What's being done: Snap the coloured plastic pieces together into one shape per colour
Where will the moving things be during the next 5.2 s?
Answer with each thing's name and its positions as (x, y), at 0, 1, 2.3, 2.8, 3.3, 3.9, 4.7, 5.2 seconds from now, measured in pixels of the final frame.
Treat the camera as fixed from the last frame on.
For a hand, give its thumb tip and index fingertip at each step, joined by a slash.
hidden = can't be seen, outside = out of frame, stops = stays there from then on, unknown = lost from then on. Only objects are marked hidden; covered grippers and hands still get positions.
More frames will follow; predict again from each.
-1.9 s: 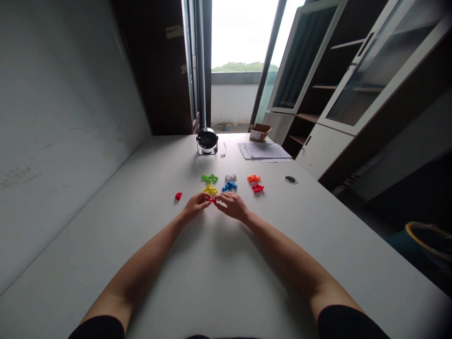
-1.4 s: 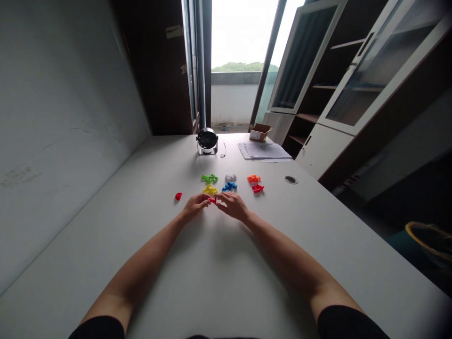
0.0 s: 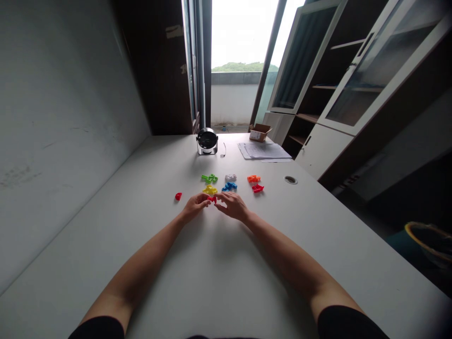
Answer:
small red plastic piece: (213, 200) (213, 200) (213, 200) (213, 199) (212, 199) (213, 199) (263, 184) (260, 185)
left hand: (211, 201)/(212, 200) (211, 202)/(212, 200) (210, 201)/(212, 200) (211, 203)/(213, 198) (211, 201)/(212, 199) (210, 201)/(212, 201) (182, 194)/(184, 190) (185, 197)/(188, 194)
right hand: (216, 204)/(214, 198) (217, 203)/(215, 200) (218, 202)/(214, 196) (218, 203)/(215, 199) (217, 204)/(214, 197) (217, 204)/(215, 199) (262, 185)/(263, 184) (265, 185)/(263, 182)

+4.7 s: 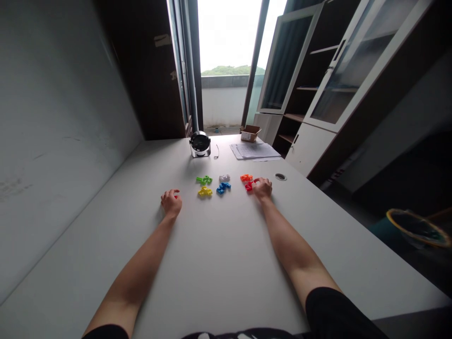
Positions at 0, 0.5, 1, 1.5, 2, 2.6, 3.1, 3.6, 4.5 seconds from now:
rounded red plastic piece: (177, 194) (182, 196) (184, 196) (202, 196) (206, 201) (209, 205) (211, 202) (208, 200) (206, 200)
left hand: (178, 197)/(179, 192) (181, 199)/(184, 196) (186, 198)/(187, 195) (204, 199)/(201, 191) (207, 202)/(205, 193) (208, 203)/(208, 199) (209, 205)/(207, 202) (205, 200)/(205, 200) (205, 199)/(205, 199)
right hand: (254, 183)/(255, 182) (257, 183)/(255, 180) (236, 183)/(233, 182) (210, 203)/(206, 197) (210, 204)/(204, 199) (210, 206)/(210, 205) (210, 204)/(211, 202) (209, 205)/(207, 200) (209, 205)/(205, 200)

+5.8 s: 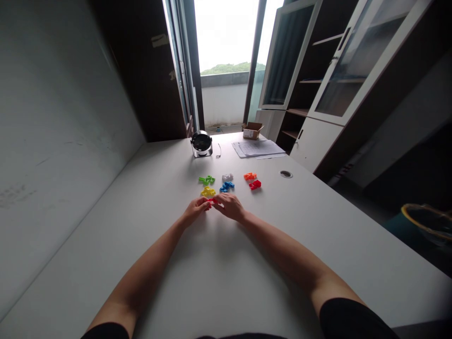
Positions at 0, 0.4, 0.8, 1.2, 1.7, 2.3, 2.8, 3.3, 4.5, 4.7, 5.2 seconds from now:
rounded red plastic piece: (210, 202) (211, 202) (212, 202) (214, 202) (255, 179) (257, 186) stops
left hand: (211, 203)/(212, 205) (208, 200)/(211, 205) (209, 201)/(209, 209) (210, 202)/(211, 206) (211, 205)/(212, 207) (210, 206)/(212, 207) (206, 204)/(208, 205) (198, 200)/(198, 203) (207, 225)/(206, 205) unknown
right hand: (213, 205)/(214, 203) (212, 206)/(212, 201) (212, 206)/(210, 201) (213, 205)/(211, 200) (252, 182)/(251, 177) (258, 190)/(260, 187) (263, 187)/(263, 186) (223, 202)/(221, 196) unknown

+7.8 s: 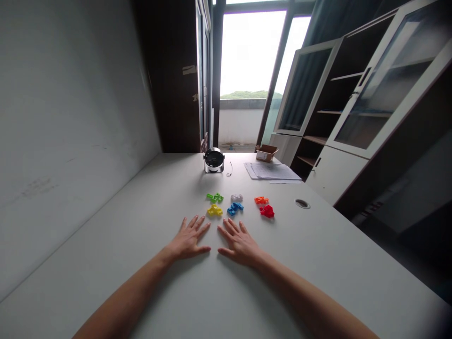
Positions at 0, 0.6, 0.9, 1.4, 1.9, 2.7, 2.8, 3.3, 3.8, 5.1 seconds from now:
red plastic piece cluster: (267, 212) (267, 212) (267, 212) (267, 212) (267, 212) (250, 201) (247, 200) hidden hidden hidden
orange plastic piece cluster: (261, 201) (261, 201) (261, 201) (261, 201) (261, 201) (247, 196) (244, 196) hidden hidden hidden
white plastic piece cluster: (237, 198) (237, 198) (237, 198) (237, 198) (237, 198) (237, 198) (234, 197) (225, 196) (185, 200) hidden
blue plastic piece cluster: (235, 208) (235, 208) (235, 208) (235, 208) (235, 208) (235, 208) (234, 206) (224, 204) (182, 208) (157, 211)
green plastic piece cluster: (215, 198) (215, 198) (215, 198) (215, 198) (215, 198) (214, 195) (214, 194) hidden hidden (152, 205)
yellow plastic piece cluster: (214, 211) (214, 211) (214, 211) (214, 211) (214, 211) (221, 207) (222, 206) hidden hidden (148, 217)

